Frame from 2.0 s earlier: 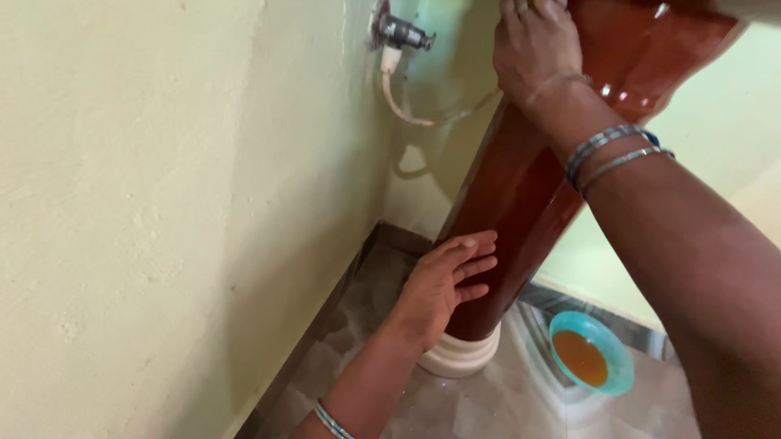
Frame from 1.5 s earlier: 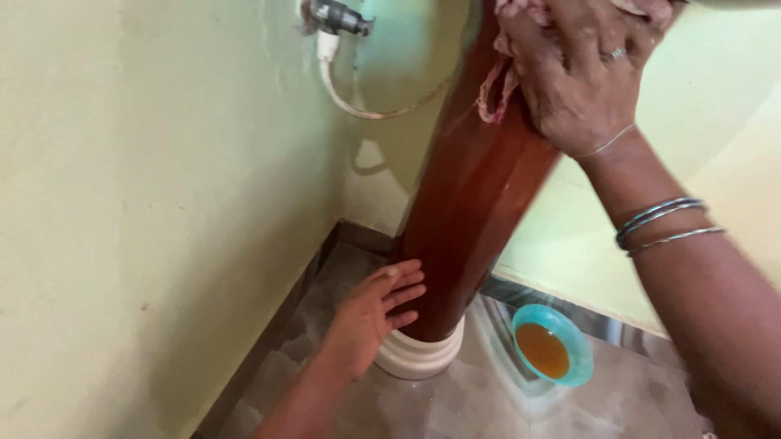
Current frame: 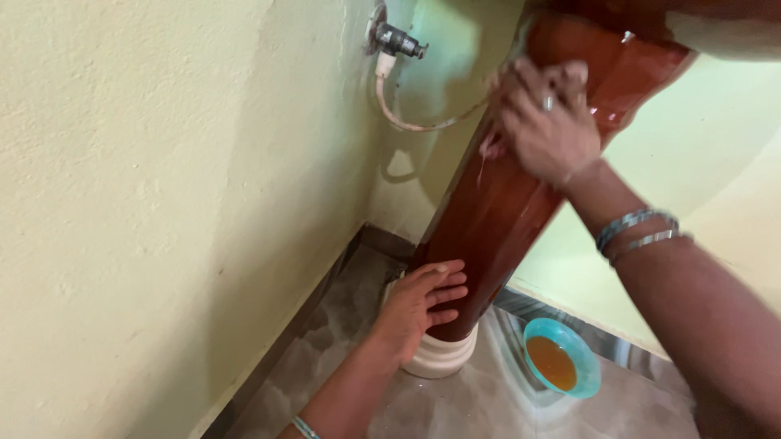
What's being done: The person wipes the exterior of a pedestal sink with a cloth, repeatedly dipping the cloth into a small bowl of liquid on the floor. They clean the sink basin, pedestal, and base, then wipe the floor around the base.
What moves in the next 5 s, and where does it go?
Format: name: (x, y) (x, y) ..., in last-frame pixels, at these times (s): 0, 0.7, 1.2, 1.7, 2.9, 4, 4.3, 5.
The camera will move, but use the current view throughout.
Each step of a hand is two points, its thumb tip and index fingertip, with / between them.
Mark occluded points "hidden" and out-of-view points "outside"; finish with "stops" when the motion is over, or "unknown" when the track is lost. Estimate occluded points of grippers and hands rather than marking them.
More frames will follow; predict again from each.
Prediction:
pink and red cleaning cloth: (531, 98) (442, 248) (507, 180) hidden (521, 114) (410, 266) (416, 316) hidden
left hand: (439, 268)/(456, 264) (420, 275)/(420, 263) (420, 281)/(423, 269) (414, 308)/(418, 300) (432, 300)/(438, 299) (386, 308)/(396, 309) (379, 319)/(387, 321) (384, 335)/(393, 338)
right hand: (517, 133)/(492, 93) (440, 276)/(433, 249) (500, 217)/(479, 184) unknown

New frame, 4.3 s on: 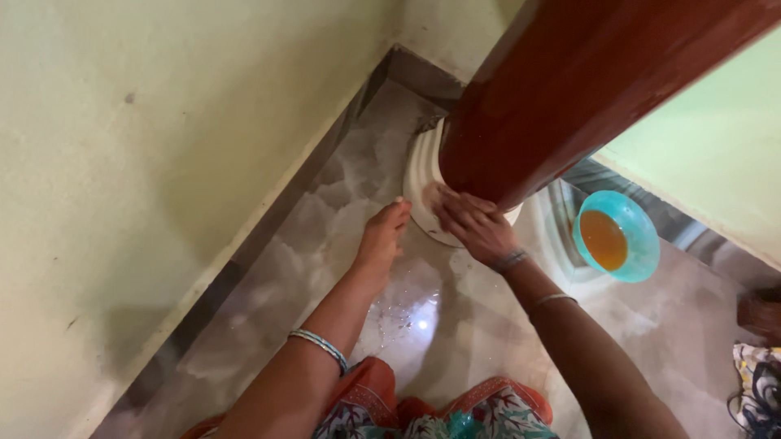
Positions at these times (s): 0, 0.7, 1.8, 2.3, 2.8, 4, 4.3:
pink and red cleaning cloth: (444, 202) hidden (424, 200) (473, 237) (552, 190) (424, 169) (449, 237)
left hand: (398, 201)/(409, 205) (403, 219)/(414, 224) (394, 219)/(406, 221) (398, 223)/(411, 227) (398, 231)/(413, 236) (386, 228)/(396, 237) (390, 226)/(394, 246)
right hand: (462, 226)/(444, 208) (549, 184)/(544, 177) (426, 230)/(417, 209) (500, 247)/(487, 239) (543, 198)/(546, 181) (430, 208)/(422, 178) (473, 261)/(447, 245)

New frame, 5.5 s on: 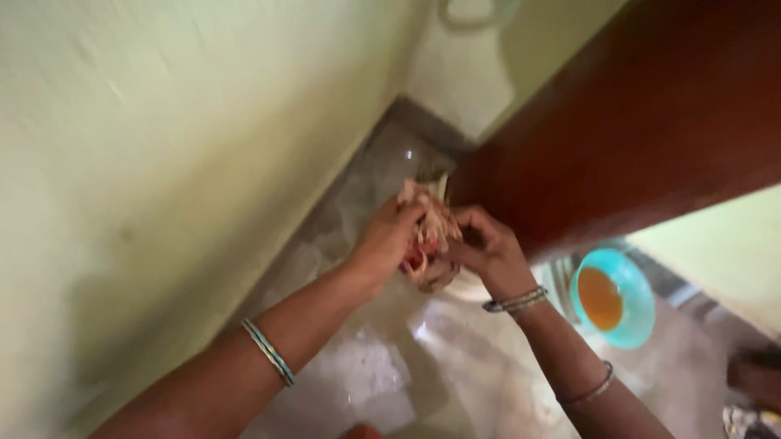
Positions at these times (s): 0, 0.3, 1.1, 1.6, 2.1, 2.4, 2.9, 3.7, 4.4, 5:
pink and red cleaning cloth: (427, 234) (498, 248) hidden hidden hidden hidden hidden hidden hidden hidden
left hand: (417, 199)/(427, 206) (440, 205)/(442, 188) unknown
right hand: (444, 244)/(447, 234) (556, 234)/(555, 214) unknown

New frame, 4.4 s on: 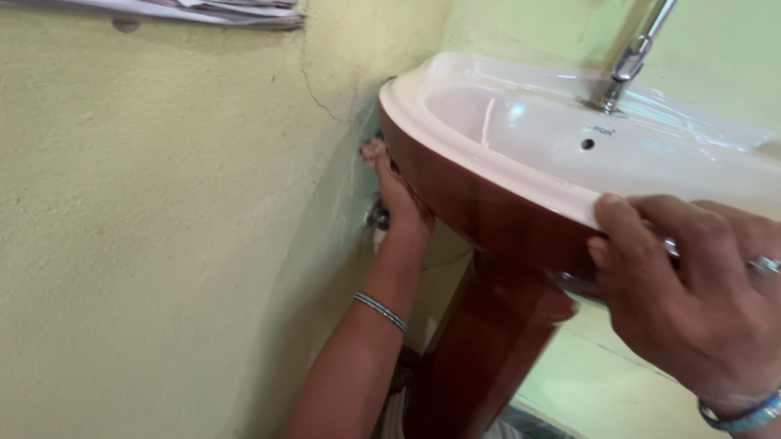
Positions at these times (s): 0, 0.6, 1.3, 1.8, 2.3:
pink and red cleaning cloth: (384, 165) (434, 204) (623, 277) (425, 185) (509, 269)
left hand: (379, 145)/(406, 128) (464, 193)/(426, 164) (671, 319)/(670, 243) (427, 169)/(439, 162) (510, 246)/(540, 229)
right hand: (612, 234)/(605, 199) (756, 320)/outside (755, 410)/outside outside/(723, 437) (663, 429)/(682, 422)

